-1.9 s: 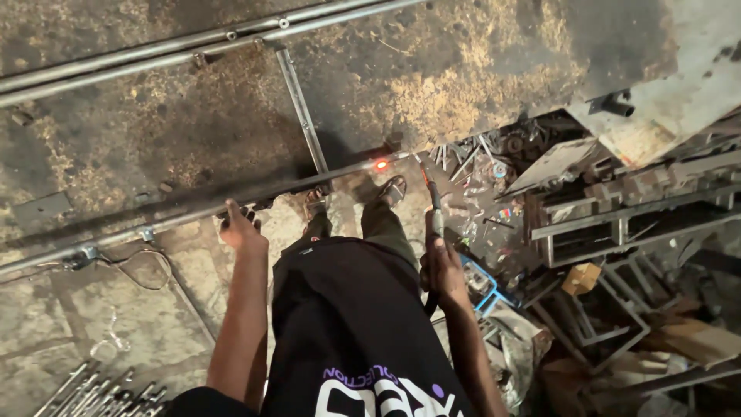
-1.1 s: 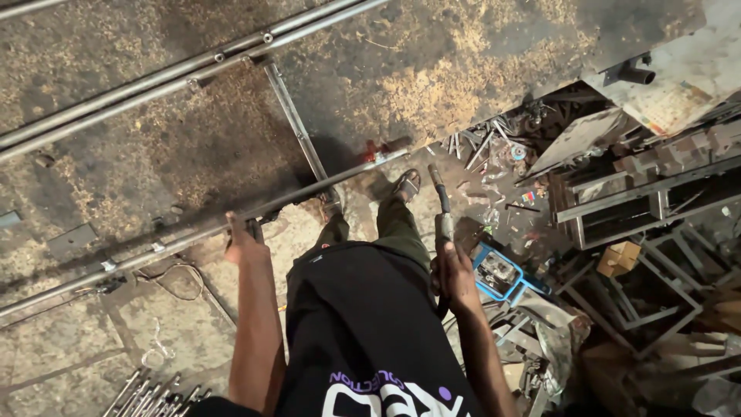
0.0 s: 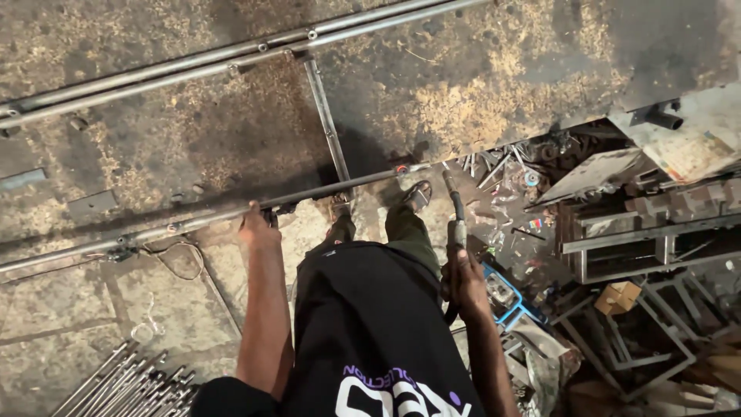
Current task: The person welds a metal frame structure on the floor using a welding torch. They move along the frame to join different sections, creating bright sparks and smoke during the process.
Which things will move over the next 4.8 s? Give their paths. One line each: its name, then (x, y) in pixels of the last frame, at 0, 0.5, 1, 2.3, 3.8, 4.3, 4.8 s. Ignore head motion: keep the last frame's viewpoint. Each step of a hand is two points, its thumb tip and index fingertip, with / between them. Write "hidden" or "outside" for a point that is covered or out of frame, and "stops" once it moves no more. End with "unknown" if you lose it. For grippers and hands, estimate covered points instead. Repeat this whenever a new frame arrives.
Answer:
welding torch: (457, 228) (483, 229) (523, 223) (508, 189) (493, 186) (494, 178) (493, 177)
long steel pipe with small bushings: (74, 251) (90, 276) (357, 257) stops
left hand: (253, 201)/(254, 206) (259, 222)/(259, 226) (505, 262)/(492, 242) (564, 217)/(515, 200) (547, 212)/(497, 195) (552, 211)/(507, 191) (546, 210)/(507, 191)
right hand: (465, 249)/(450, 259) (492, 254)/(479, 265) (558, 239)/(565, 265) (528, 187)/(526, 207) (513, 179)/(518, 200) (513, 177)/(512, 195) (513, 177)/(506, 194)

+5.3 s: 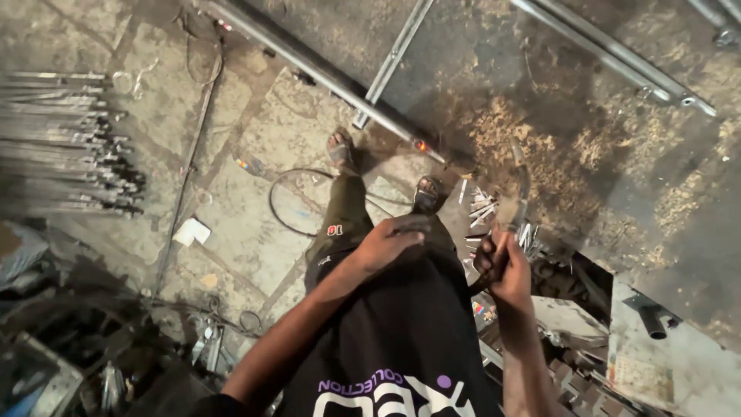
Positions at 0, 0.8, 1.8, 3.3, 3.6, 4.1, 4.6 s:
welding torch: (514, 214) (403, 217) (407, 219) (397, 212) (383, 173) (404, 161) (411, 147)
left hand: (422, 238)/(429, 222) (386, 223)/(381, 223) (403, 224)/(390, 222) (400, 214)/(396, 213) (376, 185)/(375, 188) (387, 181)/(389, 167) (412, 176)/(404, 154)
right hand: (515, 236)/(493, 237) (379, 232)/(393, 234) (390, 225)/(382, 226) (385, 219)/(391, 218) (368, 197)/(385, 192) (417, 182)/(407, 181) (427, 159)/(412, 164)

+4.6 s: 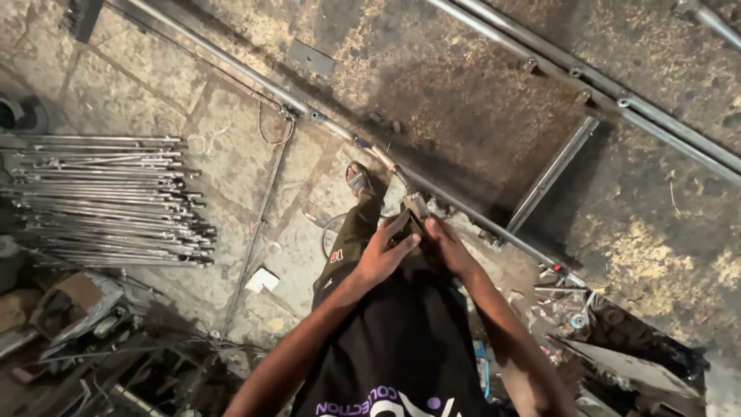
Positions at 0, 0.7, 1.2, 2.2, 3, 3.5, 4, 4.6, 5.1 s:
welding torch: (415, 204) (416, 198) (419, 196) (419, 194) (422, 192) (422, 190) (424, 190) (424, 192) (419, 213)
left hand: (416, 236)/(408, 211) (420, 232)/(410, 206) (422, 229)/(416, 200) (420, 224)/(414, 197) (423, 224)/(414, 201) (422, 222)/(414, 199) (424, 223)/(415, 200) (427, 227)/(418, 202) (417, 224)/(404, 230)
right hand: (430, 216)/(414, 218) (429, 214)/(416, 211) (431, 212)/(420, 222) (429, 209)/(424, 220) (434, 207)/(422, 203) (434, 206)/(425, 215) (434, 205)/(423, 207) (436, 209)/(428, 201) (425, 244)/(428, 223)

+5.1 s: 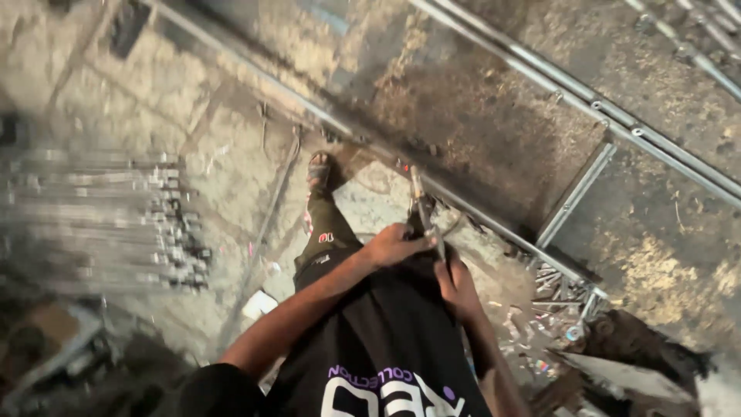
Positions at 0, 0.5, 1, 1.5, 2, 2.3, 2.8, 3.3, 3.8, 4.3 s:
welding torch: (432, 232) (386, 228) stops
left hand: (432, 243)/(417, 248) (387, 237)/(374, 233) stops
right hand: (440, 262)/(441, 241) (377, 254)/(391, 243) (371, 245)/(379, 244) (371, 243)/(377, 246) (372, 243)/(376, 247) (372, 242)/(376, 246) (371, 240)/(379, 244) stops

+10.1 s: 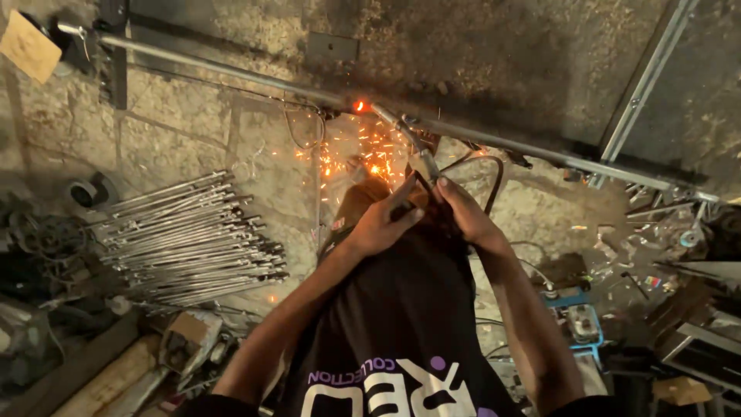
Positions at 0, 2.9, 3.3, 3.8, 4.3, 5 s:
welding torch: (424, 166) hidden (383, 193) (386, 203) (377, 190) (378, 188)
long steel pipe with small bushings: (308, 93) (313, 17) (306, 22) (301, 19) (299, 15) (297, 23)
left hand: (420, 215)/(409, 175) (223, 38)/(229, 27) (225, 46)/(230, 36) (223, 46)/(229, 35) (220, 44)/(227, 34) (216, 44)/(221, 34)

